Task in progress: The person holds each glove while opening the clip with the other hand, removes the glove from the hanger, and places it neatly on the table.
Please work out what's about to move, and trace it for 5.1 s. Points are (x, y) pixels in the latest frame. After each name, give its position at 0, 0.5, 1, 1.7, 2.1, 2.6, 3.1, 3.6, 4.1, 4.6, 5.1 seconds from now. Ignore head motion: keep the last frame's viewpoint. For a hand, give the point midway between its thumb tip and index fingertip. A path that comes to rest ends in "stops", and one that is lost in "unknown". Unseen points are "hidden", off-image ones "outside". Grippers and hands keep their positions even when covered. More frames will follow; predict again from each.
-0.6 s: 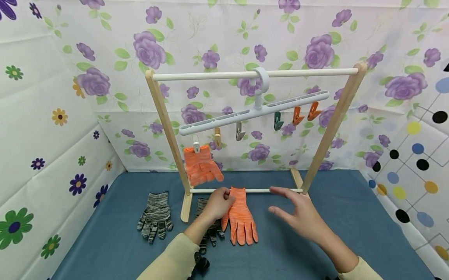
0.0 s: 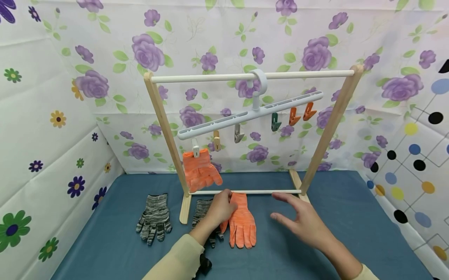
orange knit glove: (200, 170) (200, 170) (200, 170) (200, 170) (203, 174) (203, 183) (204, 186) (204, 186) (205, 187) (203, 189) (200, 193)
left hand: (232, 199) (225, 194) (205, 192) (178, 165) (193, 161) (193, 161) (194, 162) (195, 162) (195, 162) (194, 166) (189, 170)
right hand: (267, 202) (264, 198) (255, 185) (227, 171) (213, 164) (200, 154) (195, 149) stops

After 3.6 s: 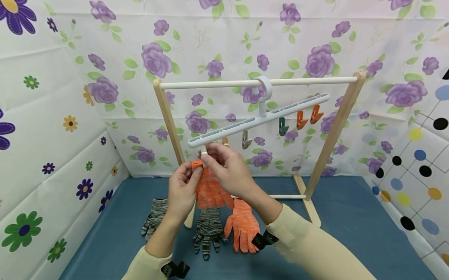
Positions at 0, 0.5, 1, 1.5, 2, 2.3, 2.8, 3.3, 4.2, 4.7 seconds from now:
orange knit glove: (210, 188) (211, 189) (209, 191) (205, 195) (193, 201) (189, 204) (181, 207) (162, 211) (122, 225) (127, 228)
white hanger clip: (204, 157) (205, 156) (204, 155) (203, 152) (197, 148) stops
left hand: (200, 166) (201, 166) (200, 169) (194, 173) (182, 176) (178, 178) (169, 180) (151, 183) (126, 196) (130, 200)
right hand: (199, 152) (200, 151) (200, 150) (199, 150) (200, 152) (206, 159) (227, 174) (245, 184) (272, 195) (280, 205)

